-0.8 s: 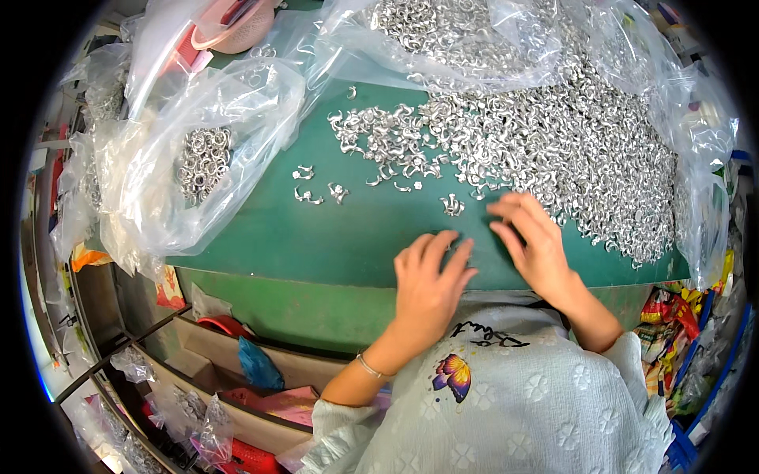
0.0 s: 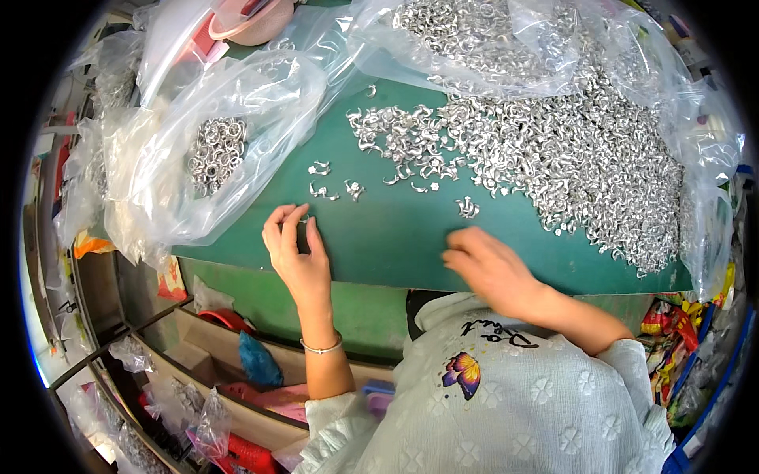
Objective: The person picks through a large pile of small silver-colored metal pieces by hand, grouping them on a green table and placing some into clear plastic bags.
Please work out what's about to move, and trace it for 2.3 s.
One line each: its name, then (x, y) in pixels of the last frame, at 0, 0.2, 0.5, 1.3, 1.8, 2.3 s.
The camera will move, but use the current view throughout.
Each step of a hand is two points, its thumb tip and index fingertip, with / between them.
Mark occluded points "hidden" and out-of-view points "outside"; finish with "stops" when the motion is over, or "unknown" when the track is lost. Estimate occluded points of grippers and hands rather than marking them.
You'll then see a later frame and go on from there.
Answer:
small curved silver metal piece: (305, 219) (298, 215) (298, 215) (302, 219) (296, 215) (290, 212)
small curved silver metal piece: (317, 191) (317, 191) (317, 191) (317, 191) (323, 191) (338, 229)
left hand: (307, 221)/(301, 207) (356, 236)/(349, 220) (339, 233)/(331, 219) (346, 227)/(322, 204) (331, 208)/(320, 188) (350, 232)/(343, 209)
right hand: (459, 273)/(452, 259) (383, 247)/(370, 232) (449, 200)/(438, 172) (360, 201)/(356, 191) (359, 218)/(354, 210) (381, 187)/(376, 178)

